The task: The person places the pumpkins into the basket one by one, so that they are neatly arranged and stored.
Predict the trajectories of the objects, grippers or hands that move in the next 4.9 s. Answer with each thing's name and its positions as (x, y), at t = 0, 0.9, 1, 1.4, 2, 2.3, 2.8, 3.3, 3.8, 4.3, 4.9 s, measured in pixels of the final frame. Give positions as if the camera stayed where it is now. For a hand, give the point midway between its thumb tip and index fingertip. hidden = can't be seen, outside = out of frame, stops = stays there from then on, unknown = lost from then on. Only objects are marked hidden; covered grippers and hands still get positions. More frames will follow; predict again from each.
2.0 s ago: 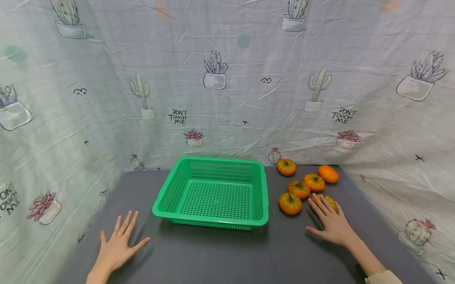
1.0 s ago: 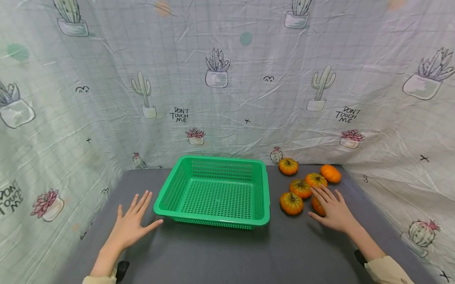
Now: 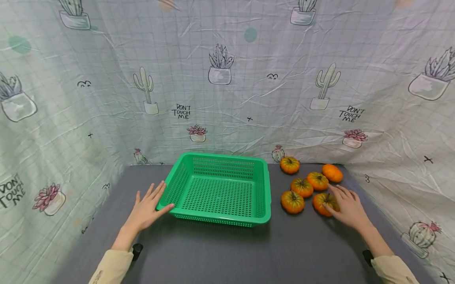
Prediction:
small orange pumpkin: (325, 204) (325, 204) (325, 204) (325, 204) (325, 204) (325, 204) (326, 205) (327, 205) (321, 202) (307, 198) (286, 190)
right hand: (324, 196) (327, 199) (327, 200) (326, 204) (323, 202) (322, 203) (322, 203) (322, 204) (314, 201) (301, 197) (280, 190)

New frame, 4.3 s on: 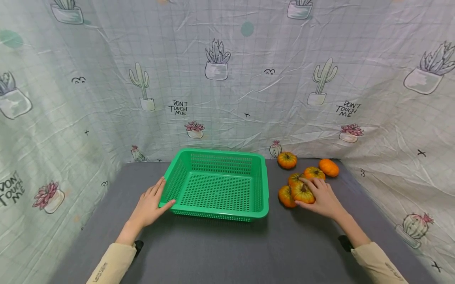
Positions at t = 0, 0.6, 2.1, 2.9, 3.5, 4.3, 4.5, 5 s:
small orange pumpkin: (304, 192) (283, 185) (251, 169) (246, 170) (244, 173) (243, 179) stops
right hand: (297, 192) (277, 185) (245, 169) (242, 170) (240, 174) stops

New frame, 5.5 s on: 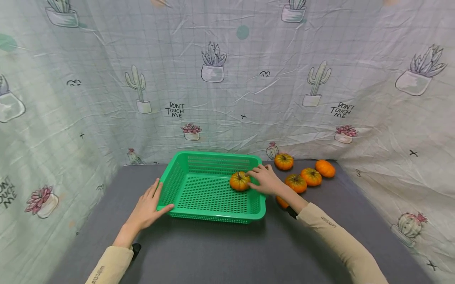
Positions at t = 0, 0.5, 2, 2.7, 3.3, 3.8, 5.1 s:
small orange pumpkin: (326, 168) (326, 168) (326, 168) (326, 168) (325, 168) (328, 171) (338, 176)
right hand: (246, 181) (255, 185) (316, 173) (324, 169) (323, 170) (325, 172) (334, 176)

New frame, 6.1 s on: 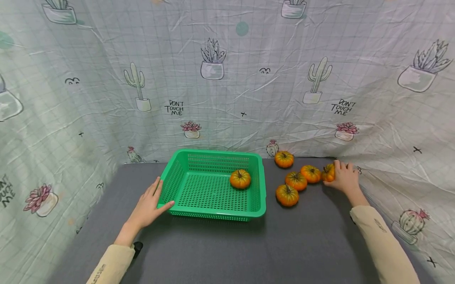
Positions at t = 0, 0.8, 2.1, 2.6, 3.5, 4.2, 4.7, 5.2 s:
small orange pumpkin: (331, 174) (326, 174) (298, 181) (289, 183) (269, 183) (252, 187) (247, 187) (245, 188)
right hand: (329, 173) (325, 174) (295, 180) (286, 182) (265, 182) (247, 186) (243, 186) (240, 187)

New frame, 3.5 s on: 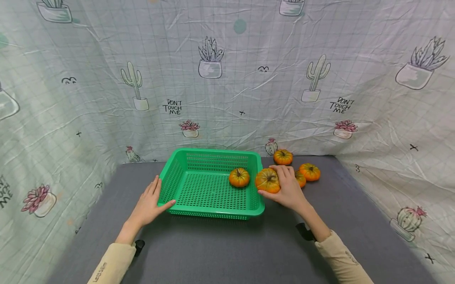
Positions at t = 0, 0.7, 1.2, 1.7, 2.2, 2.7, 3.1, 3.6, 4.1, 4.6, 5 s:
small orange pumpkin: (268, 181) (251, 185) (246, 186) (244, 187) (242, 189) (241, 191) (239, 193) (239, 193) (238, 196) stops
right hand: (263, 181) (246, 184) (241, 185) (239, 186) (236, 189) (234, 191) (235, 193) (235, 194) (235, 193) (235, 192) (237, 187)

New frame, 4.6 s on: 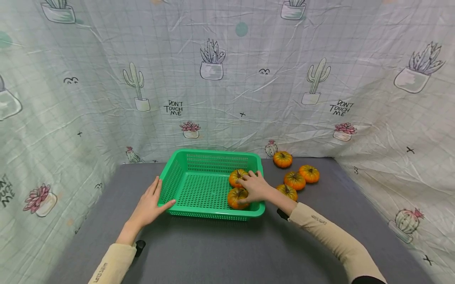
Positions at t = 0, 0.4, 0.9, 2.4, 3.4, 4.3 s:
right hand: (236, 193) (238, 188) (246, 188) (290, 183) (311, 169) (308, 168)

